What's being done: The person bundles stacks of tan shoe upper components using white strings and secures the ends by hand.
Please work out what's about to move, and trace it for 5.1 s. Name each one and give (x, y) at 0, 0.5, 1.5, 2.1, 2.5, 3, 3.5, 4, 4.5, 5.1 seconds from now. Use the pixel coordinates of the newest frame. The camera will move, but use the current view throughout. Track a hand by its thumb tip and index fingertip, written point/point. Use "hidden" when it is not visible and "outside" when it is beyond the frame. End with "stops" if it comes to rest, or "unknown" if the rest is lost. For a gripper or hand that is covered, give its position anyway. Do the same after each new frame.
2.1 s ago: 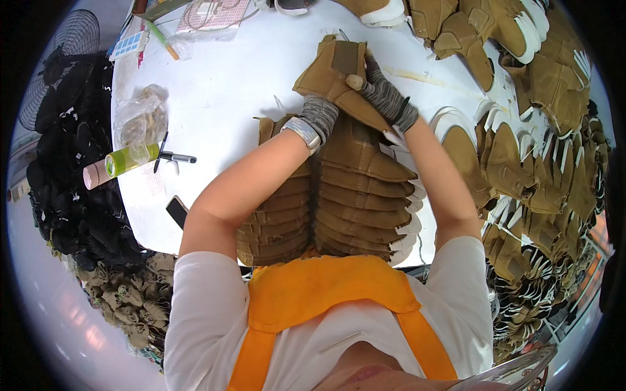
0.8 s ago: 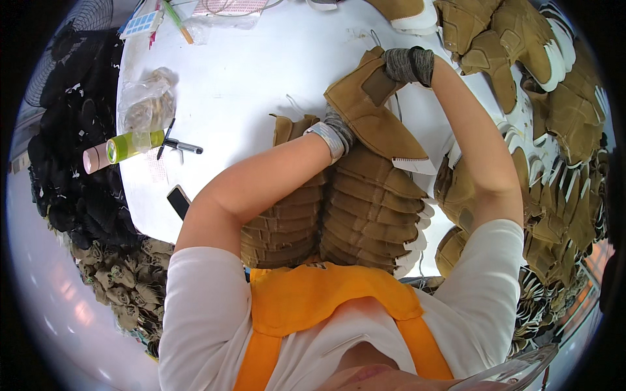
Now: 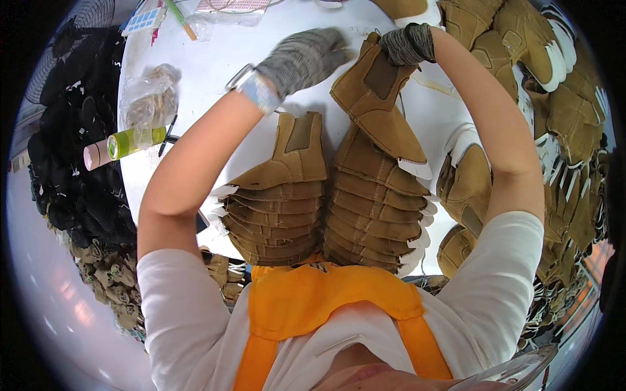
tan suede boot upper: (377, 101) (383, 125) (391, 136) (388, 130) (386, 133) (388, 127) (375, 147) (388, 132) (382, 138) (389, 143)
left hand: (355, 62)/(339, 48) (372, 91)/(362, 90) (389, 107)/(375, 96) (381, 84)/(383, 82) (391, 82)/(380, 84) (415, 82)/(394, 81) (400, 110)/(384, 103) (405, 111)/(383, 100) (391, 126)/(375, 120) (402, 133)/(388, 113)
right hand: (391, 73)/(391, 68) (362, 79)/(361, 77) (392, 76)/(379, 78) (400, 104)/(394, 94) (395, 108)/(386, 114) (412, 107)/(391, 112) (405, 127)/(381, 134) (415, 130)/(400, 139) (398, 211)/(411, 187) (380, 213)/(391, 170)

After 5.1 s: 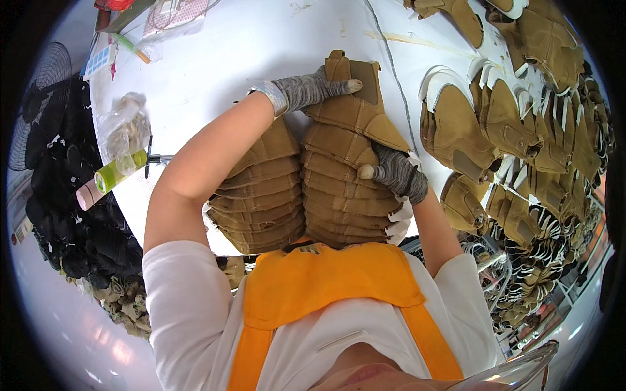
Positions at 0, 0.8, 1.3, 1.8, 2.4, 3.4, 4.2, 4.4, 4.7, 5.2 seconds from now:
tan suede boot upper: (355, 104) (364, 118) (349, 131) (329, 120) (336, 118) (330, 132) (342, 140) (344, 131) (344, 136) (336, 149)
white string: hidden hidden hidden hidden hidden hidden (294, 79) (317, 67) (316, 68) (304, 74)
white string: hidden hidden hidden (234, 94) (261, 85) hidden (292, 92) (290, 86) (286, 77) (291, 83)
left hand: (362, 89)/(350, 75) (369, 119)/(355, 92) (337, 141)/(298, 128) (230, 79)/(228, 82) (262, 92)/(249, 99) (292, 44)/(295, 47) (295, 105)/(289, 100) (294, 98)/(290, 98) (289, 85)/(290, 85) (306, 99)/(307, 94)
right hand: (359, 175)/(366, 130) (380, 89)/(363, 91) (358, 116)/(337, 111) (335, 107)/(334, 105) (343, 65)/(339, 72) (283, 83)/(284, 90) (292, 89)/(295, 87) (312, 85)/(317, 84) (314, 82)/(315, 83) (307, 94)/(301, 91)

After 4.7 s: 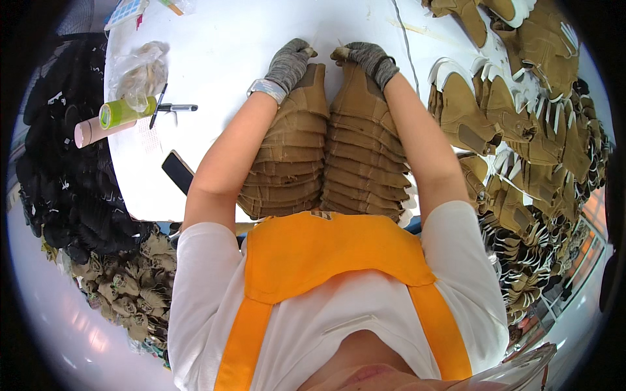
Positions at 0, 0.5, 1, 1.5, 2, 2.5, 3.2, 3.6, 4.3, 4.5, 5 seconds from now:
tan suede boot upper: (362, 101) (356, 107) (356, 100) (349, 88) stops
white string: (339, 43) (329, 46) (319, 49) (321, 44) (313, 41) (315, 57) (317, 54) (314, 37) (315, 46) (318, 51) (303, 46)
white string: (313, 45) (317, 51) (322, 57) (318, 49) (312, 46) (315, 59) (317, 58) (314, 43) (315, 49) (317, 54) (302, 49)
left hand: (315, 51)/(314, 54) (331, 65)/(330, 63) (331, 65)/(327, 71) (319, 51)/(321, 64) (311, 59)/(310, 59) (306, 60)/(304, 59) (305, 59)/(310, 53) (312, 51)/(315, 54) (309, 48)/(313, 52) (304, 48)/(312, 52) (301, 46)/(306, 52)
right hand: (338, 54)/(336, 57) (332, 60)/(325, 60) (322, 54)/(327, 56) (332, 36)/(337, 34) (313, 40)/(307, 40) (321, 62)/(327, 56) (321, 55)/(316, 54) (323, 30)/(329, 22) (310, 33)/(307, 40) (321, 35)/(318, 43) (311, 31)/(314, 42)

